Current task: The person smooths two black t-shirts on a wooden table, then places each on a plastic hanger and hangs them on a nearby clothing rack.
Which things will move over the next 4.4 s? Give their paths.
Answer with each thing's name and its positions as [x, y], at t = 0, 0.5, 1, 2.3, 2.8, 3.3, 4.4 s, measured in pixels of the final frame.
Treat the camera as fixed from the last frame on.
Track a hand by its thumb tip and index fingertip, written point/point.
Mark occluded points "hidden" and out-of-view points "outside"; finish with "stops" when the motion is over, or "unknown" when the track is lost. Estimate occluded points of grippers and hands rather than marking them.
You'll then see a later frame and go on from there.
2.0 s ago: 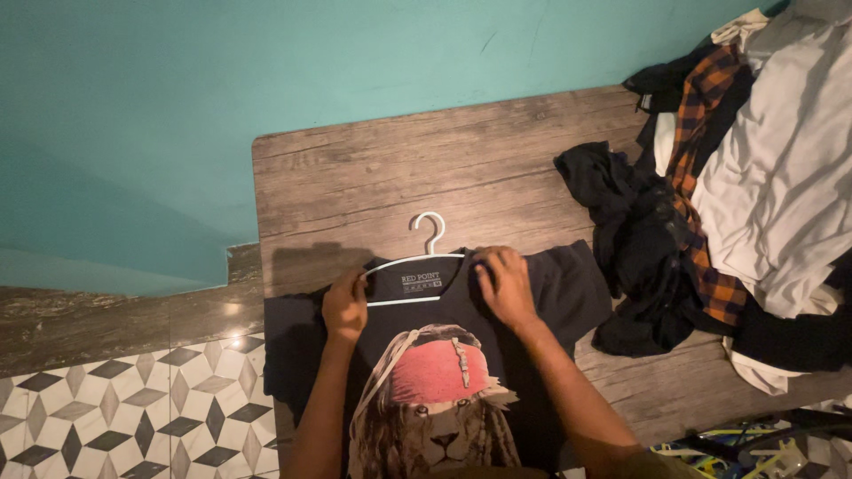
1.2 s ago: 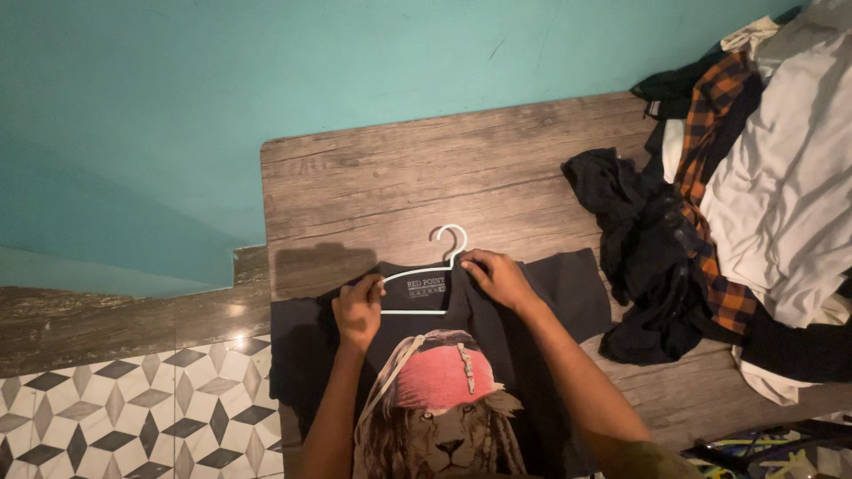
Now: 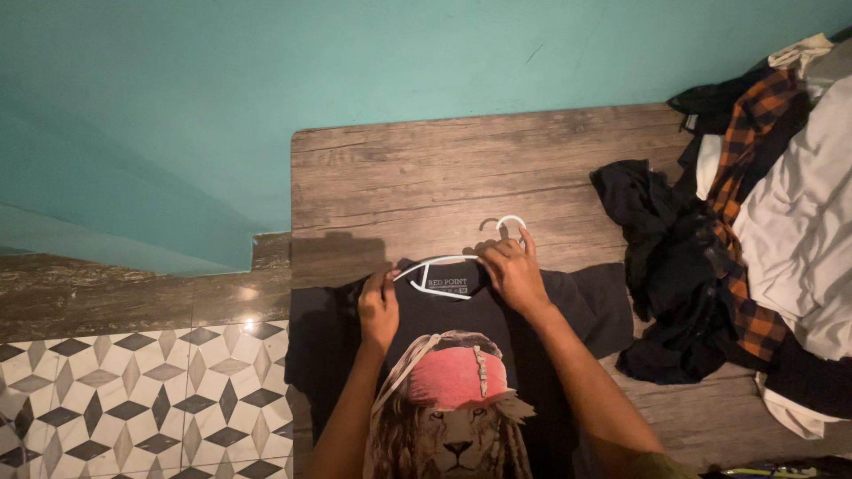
white plastic hanger: [469, 270] [473, 269] [472, 267] [436, 269] [445, 268] stops
left hand: [390, 275]/[393, 266] [401, 284]/[404, 272] [396, 286]/[395, 282] [395, 274]/[392, 265] [420, 267]/[414, 255] [416, 259]/[414, 256] [416, 262]/[407, 255]
right hand: [482, 262]/[481, 254] [493, 263]/[482, 250] [502, 263]/[484, 250] [427, 261]/[407, 250] [511, 272]/[514, 260] [529, 265]/[532, 261] [509, 270]/[519, 251]

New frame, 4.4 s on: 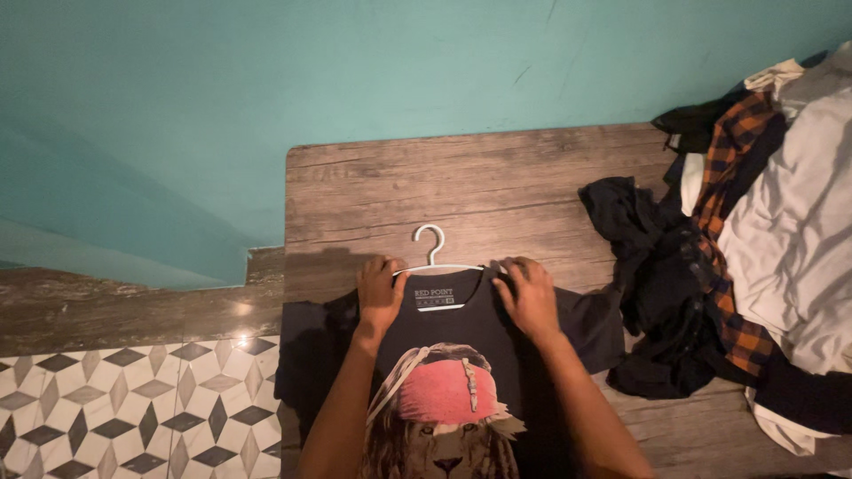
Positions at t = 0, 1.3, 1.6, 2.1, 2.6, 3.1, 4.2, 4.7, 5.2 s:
black t-shirt with lion print: [447, 389] [442, 394] [444, 393] [443, 388] [438, 390] [437, 413] outside outside outside
white plastic hanger: [435, 279] [431, 283] [431, 282] [429, 279] [428, 271] [429, 279] [398, 422] outside outside
left hand: [407, 273]/[398, 266] [378, 306]/[366, 286] [398, 305]/[386, 277] [407, 310]/[379, 274] [392, 301]/[368, 272] [359, 287]/[356, 275] [281, 430]/[280, 404] outside outside
right hand: [498, 280]/[508, 262] [477, 272]/[482, 258] [480, 274]/[482, 264] [454, 269]/[459, 259] [458, 259]/[464, 252] [460, 270]/[476, 259] [515, 435]/[514, 406] outside outside

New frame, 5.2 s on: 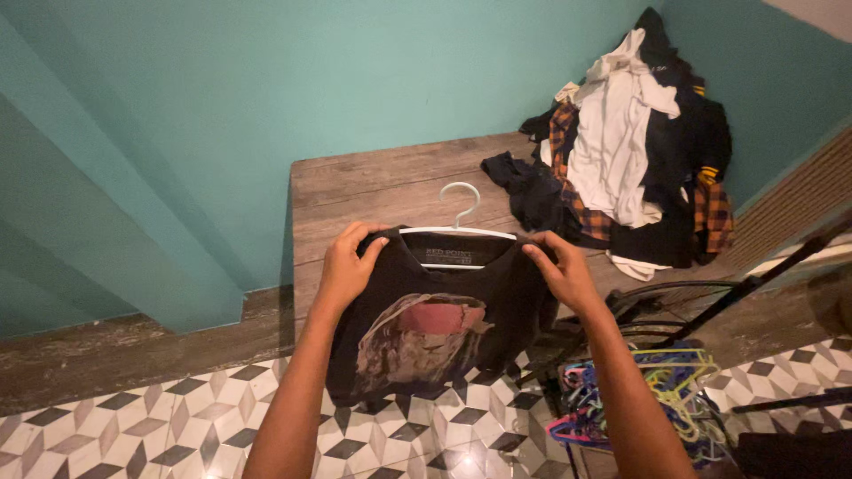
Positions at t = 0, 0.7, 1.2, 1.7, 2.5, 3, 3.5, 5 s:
black t-shirt with lion print: [437, 322] [539, 343] [563, 371] [566, 372] [576, 369] [592, 387] [577, 387] [603, 384]
white plastic hanger: [455, 239] [558, 262] [593, 275] [598, 279] [606, 278] [617, 296] [599, 293] [652, 314]
left hand: [384, 239]/[384, 228] [436, 282]/[434, 263] [455, 286]/[452, 272] [458, 293]/[454, 276] [460, 282]/[462, 265] [560, 292]/[553, 273] [548, 284]/[543, 272] [560, 289]/[562, 270]
right hand: [528, 250]/[529, 248] [648, 274]/[643, 268] [689, 294]/[685, 290] [696, 299]/[692, 294] [709, 307]/[704, 301] [716, 318]/[709, 314] [729, 367]/[727, 350] [749, 360]/[748, 352]

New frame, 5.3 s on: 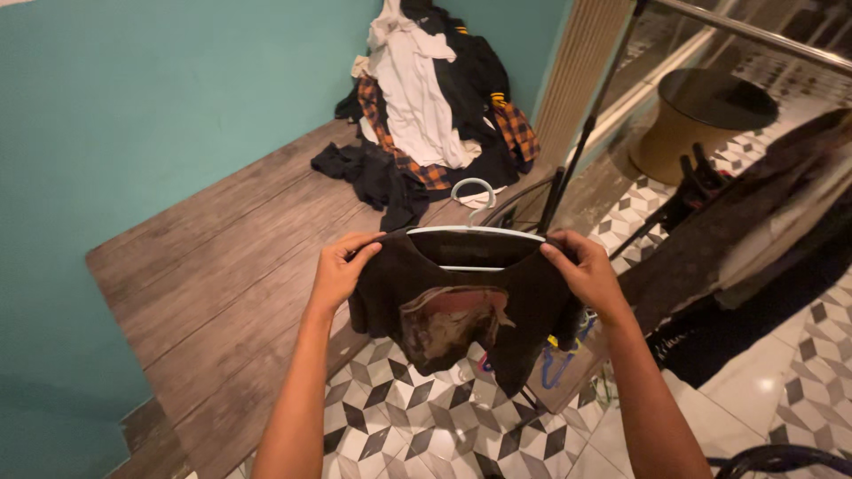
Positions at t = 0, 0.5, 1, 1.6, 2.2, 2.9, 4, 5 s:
black t-shirt with lion print: [459, 311] [477, 309] [524, 324] [658, 325] outside [830, 214] [768, 163] [750, 161]
white plastic hanger: [473, 239] [496, 240] [546, 262] [718, 232] outside outside outside [806, 104]
left hand: [377, 247]/[382, 238] [405, 227]/[411, 224] [463, 219]/[467, 215] [557, 249]/[533, 215] [711, 331]/[701, 304] [816, 280]/[809, 235] [791, 231]/[803, 190] [768, 194]/[767, 173]
right hand: [546, 250]/[547, 245] [571, 268]/[574, 267] [607, 336]/[610, 320] [844, 355]/[849, 330] outside outside outside [801, 144]/[805, 146]

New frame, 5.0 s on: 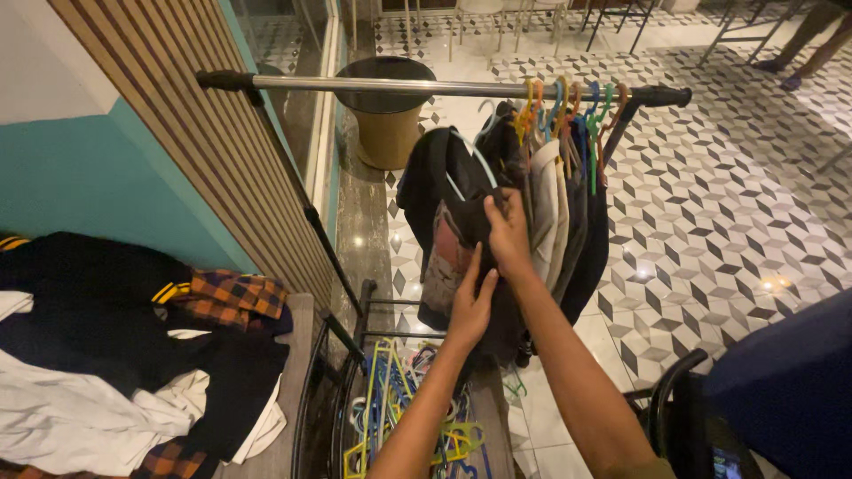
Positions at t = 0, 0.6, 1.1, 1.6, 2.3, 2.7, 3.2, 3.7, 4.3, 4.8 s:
black t-shirt with lion print: [459, 239] [468, 227] [477, 218] [477, 224] [470, 225] [476, 223] [488, 223] [476, 219] stops
white plastic hanger: [471, 160] [482, 138] [492, 125] stops
left hand: [494, 273]/[479, 241] [482, 257]/[481, 236] [489, 231]/[488, 211] [489, 235]/[487, 217] [480, 292]/[478, 267] [492, 306]/[492, 283] [487, 356]/[481, 329] [467, 408]/[457, 372] [408, 455]/[400, 416] outside/[394, 445]
right hand: [488, 197]/[491, 193] [487, 188]/[490, 185] [493, 159]/[497, 154] [491, 165]/[499, 161] [481, 252]/[499, 237] [498, 263]/[510, 257] [508, 333]/[517, 335] [488, 375]/[492, 370] [444, 441]/[450, 412] [443, 464]/[449, 426]

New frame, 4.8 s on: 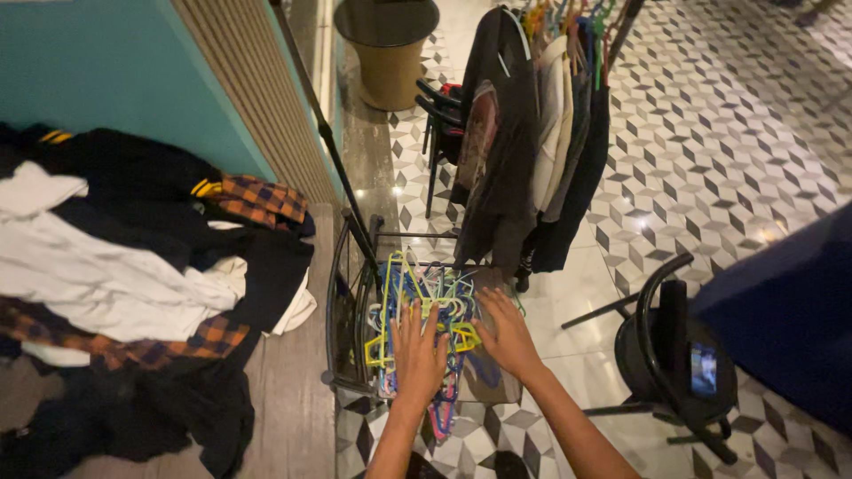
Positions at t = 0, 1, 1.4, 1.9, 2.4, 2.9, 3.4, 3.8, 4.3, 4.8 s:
crumpled black t-shirt: [153, 415] [153, 415] [153, 415] [153, 415] [153, 415] [153, 415] [153, 415] [97, 403] [102, 417] outside
left hand: [445, 336]/[434, 302] [446, 453]/[416, 423] outside outside outside outside [145, 424]/[101, 409] [150, 428]/[111, 410] [145, 456]/[121, 437] outside
right hand: [474, 323]/[480, 294] [475, 398]/[471, 361] [424, 444]/[416, 402] outside/[309, 469] outside [184, 464]/[168, 429] [161, 414]/[137, 385] [162, 404]/[134, 384] [170, 421]/[143, 407] outside

